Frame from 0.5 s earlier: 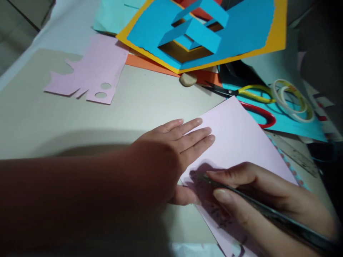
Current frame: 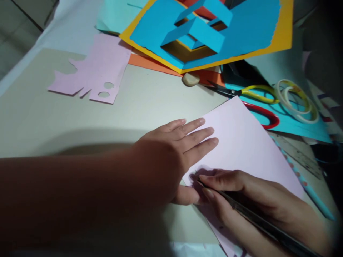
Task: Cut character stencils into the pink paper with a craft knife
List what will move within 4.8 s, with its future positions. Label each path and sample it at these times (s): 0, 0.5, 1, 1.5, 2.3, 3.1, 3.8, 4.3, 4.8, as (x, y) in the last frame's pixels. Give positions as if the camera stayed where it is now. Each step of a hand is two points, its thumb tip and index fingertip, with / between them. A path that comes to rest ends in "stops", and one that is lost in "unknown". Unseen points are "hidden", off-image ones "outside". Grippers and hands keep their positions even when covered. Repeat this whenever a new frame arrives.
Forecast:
metal craft knife: (259, 216) (246, 220) (245, 220) (243, 226) (246, 221) (250, 220) (249, 219) (247, 218) (250, 219)

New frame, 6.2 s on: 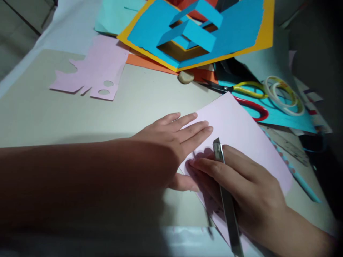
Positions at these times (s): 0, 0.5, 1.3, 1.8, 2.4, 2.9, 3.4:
pink paper sheet with cut characters: (235, 146) (236, 148) (235, 148) (235, 146) (236, 147) (236, 147) (228, 150)
metal craft knife: (239, 191) (220, 195) (225, 193) (238, 195) (240, 204) (242, 204) (258, 195)
left hand: (188, 184)/(209, 129) (194, 179)/(209, 129) (200, 185)/(209, 128) (199, 185)/(208, 128) (201, 186)/(208, 129) (199, 177)/(208, 129) (199, 182)/(207, 128)

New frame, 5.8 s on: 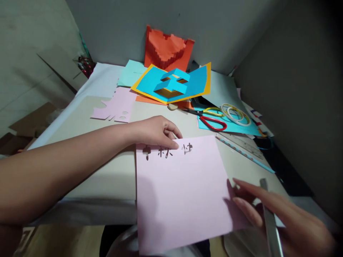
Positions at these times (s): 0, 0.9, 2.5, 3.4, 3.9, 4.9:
pink paper sheet with cut characters: (182, 189) (179, 187) (202, 168) (201, 170) (200, 168) (201, 150)
metal craft knife: (271, 225) (207, 170) (260, 182) (201, 169) (242, 158) (224, 168)
left hand: (178, 150)/(181, 142) (171, 150)/(182, 145) (173, 146)/(175, 150) (169, 150)/(186, 150) (174, 161)/(186, 154) (177, 171)/(184, 150)
right hand: (239, 198)/(234, 178) (195, 160)/(186, 157) (223, 149)/(216, 148) (183, 160)/(178, 159) (186, 166)/(187, 158) (190, 165)/(187, 168)

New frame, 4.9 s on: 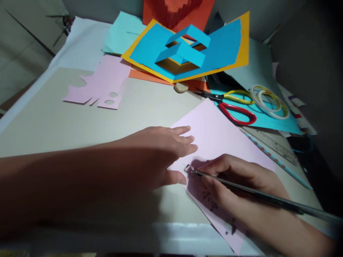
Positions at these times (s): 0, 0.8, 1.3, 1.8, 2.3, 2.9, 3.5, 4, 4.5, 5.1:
metal craft knife: (263, 195) (258, 193) (257, 193) (255, 199) (248, 215) (249, 215) (252, 215) (255, 208) (254, 209) (253, 210)
left hand: (182, 178)/(193, 150) (178, 164)/(195, 141) (180, 161)/(196, 135) (178, 161)/(199, 118) (179, 161)/(197, 106) (179, 162)/(193, 103) (180, 163)/(191, 101) (180, 164)/(191, 101) (178, 162)/(191, 102) (180, 162)/(195, 108)
right hand: (201, 176)/(198, 181) (202, 171)/(200, 177) (198, 170)/(195, 175) (198, 173)/(195, 180) (197, 176)/(199, 185) (196, 176)/(199, 183) (199, 177)/(208, 188) (199, 178)/(202, 184) unknown

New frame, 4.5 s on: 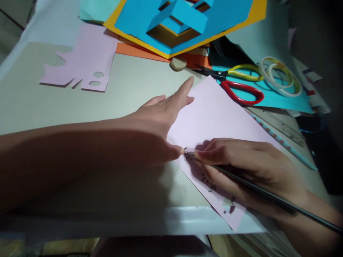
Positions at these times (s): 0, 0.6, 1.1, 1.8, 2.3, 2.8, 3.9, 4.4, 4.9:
metal craft knife: (260, 192) (258, 194) (263, 187) (270, 177) (267, 178) (265, 182) (263, 187) (255, 197) (255, 199)
left hand: (176, 147)/(190, 77) (178, 147)/(195, 85) (183, 145)/(195, 86) (180, 147)/(196, 102) (181, 148)/(197, 107) (180, 146)/(196, 107) (179, 146)/(195, 107) (178, 148)/(196, 105) (178, 144)/(196, 103)

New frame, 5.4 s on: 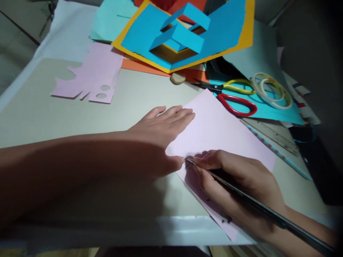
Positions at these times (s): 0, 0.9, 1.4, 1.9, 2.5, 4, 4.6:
right hand: (196, 170)/(195, 172) (198, 171)/(197, 174) (197, 171)/(196, 176) (202, 168)/(200, 178) (199, 168)/(196, 172) stops

